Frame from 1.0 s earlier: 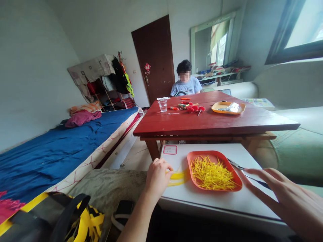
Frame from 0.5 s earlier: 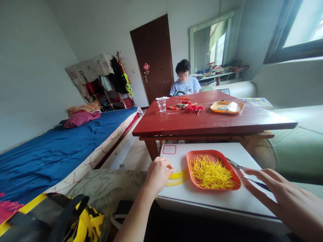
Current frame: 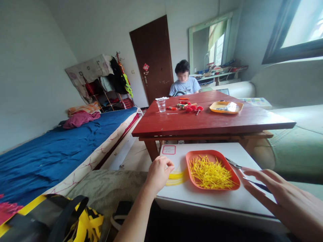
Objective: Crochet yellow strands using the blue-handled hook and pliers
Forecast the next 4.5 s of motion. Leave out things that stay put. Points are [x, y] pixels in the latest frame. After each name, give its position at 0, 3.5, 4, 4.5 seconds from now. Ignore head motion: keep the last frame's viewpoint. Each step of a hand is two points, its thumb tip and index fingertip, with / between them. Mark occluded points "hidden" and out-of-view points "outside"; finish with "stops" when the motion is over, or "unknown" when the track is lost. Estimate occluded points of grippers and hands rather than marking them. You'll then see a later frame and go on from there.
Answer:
blue-handled hook: [260, 186] [251, 218] hidden hidden
thin yellow strand: hidden [219, 218] [234, 235] [233, 237]
right hand: [250, 181]/[241, 172] [225, 214]/[225, 226] [266, 238]/[237, 230] outside/[238, 238]

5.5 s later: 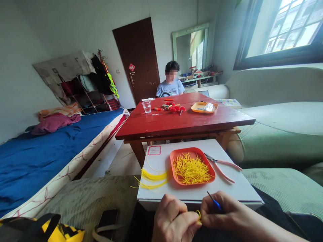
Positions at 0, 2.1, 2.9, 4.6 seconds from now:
blue-handled hook: [216, 204] hidden [195, 201] [251, 160]
thin yellow strand: [198, 216] [190, 203] [187, 200] [178, 197]
left hand: [200, 225]/[198, 218] [191, 201]/[189, 213] [187, 200]/[184, 209] [177, 201]/[175, 216]
right hand: [198, 218]/[207, 223] [204, 213]/[187, 207] [194, 207]/[190, 207] [232, 168]/[224, 168]

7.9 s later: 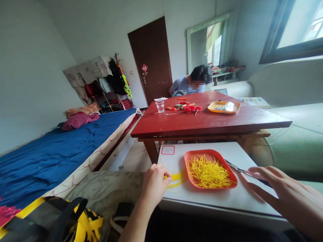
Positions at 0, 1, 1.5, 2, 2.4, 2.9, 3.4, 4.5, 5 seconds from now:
blue-handled hook: [263, 182] [252, 204] [257, 199] [246, 195] [245, 198] [242, 212] [245, 215] hidden hidden
thin yellow strand: hidden [189, 181] [213, 201] [215, 201] [219, 210] [214, 210] [215, 215] hidden hidden
left hand: [167, 178]/[171, 182] [193, 187]/[190, 186] [212, 205]/[208, 209] [217, 218]/[215, 228] [212, 230]/[217, 236] [217, 213]/[216, 221] [214, 220]/[209, 217] outside outside
right hand: [250, 183]/[245, 174] [228, 195]/[225, 204] [226, 187]/[225, 198] [221, 187]/[219, 197] [220, 191]/[221, 201] [222, 211]/[221, 218] [223, 212]/[221, 217] outside/[236, 241] outside

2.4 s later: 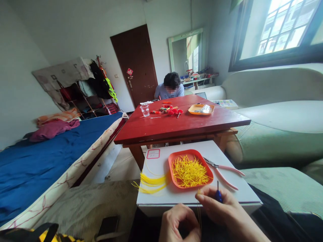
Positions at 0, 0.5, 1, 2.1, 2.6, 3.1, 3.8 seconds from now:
blue-handled hook: [219, 195] [217, 209] [219, 212] hidden hidden hidden [216, 216]
thin yellow strand: [199, 211] [194, 212] [195, 217] hidden hidden [209, 241] hidden
left hand: [195, 233]/[198, 238] [196, 215]/[197, 223] [194, 223]/[192, 220] outside outside [209, 239]/outside [206, 228]/[208, 235]
right hand: [198, 193]/[200, 202] [200, 212]/[200, 219] [201, 213]/[200, 218] [224, 241]/[213, 240] outside outside [200, 218]/[208, 233]

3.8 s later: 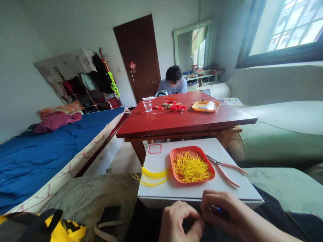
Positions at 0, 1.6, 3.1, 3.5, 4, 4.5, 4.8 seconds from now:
blue-handled hook: [216, 210] [226, 224] hidden hidden [191, 196] [199, 196] [196, 197]
thin yellow strand: hidden [196, 207] [192, 204] [188, 200] [185, 188] [187, 189] [188, 189]
left hand: [205, 221]/[207, 227] [191, 206]/[191, 219] [192, 202]/[193, 212] [190, 199]/[192, 211] [181, 189]/[187, 192] [187, 187]/[186, 198] [187, 189]/[187, 198]
right hand: [200, 211]/[207, 226] [213, 205]/[219, 223] unknown

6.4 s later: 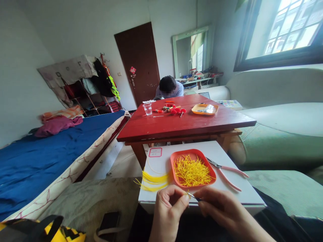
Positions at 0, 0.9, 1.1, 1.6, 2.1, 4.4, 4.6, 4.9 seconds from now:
blue-handled hook: [197, 198] [195, 200] [196, 200] [201, 205] [254, 165] hidden hidden [236, 175]
thin yellow strand: [188, 193] [188, 197] [188, 197] [186, 207] [185, 208] hidden hidden hidden
left hand: [189, 196]/[189, 205] [189, 199]/[188, 207] [190, 197]/[188, 209] [199, 213]/[191, 196] [186, 211]/[184, 227] [169, 178]/[173, 179] [150, 185]/[154, 188] [149, 190]/[153, 192]
right hand: [197, 202]/[194, 202] [197, 206]/[194, 207] [199, 206]/[195, 203] [208, 209]/[201, 206] [231, 166]/[227, 165] unknown

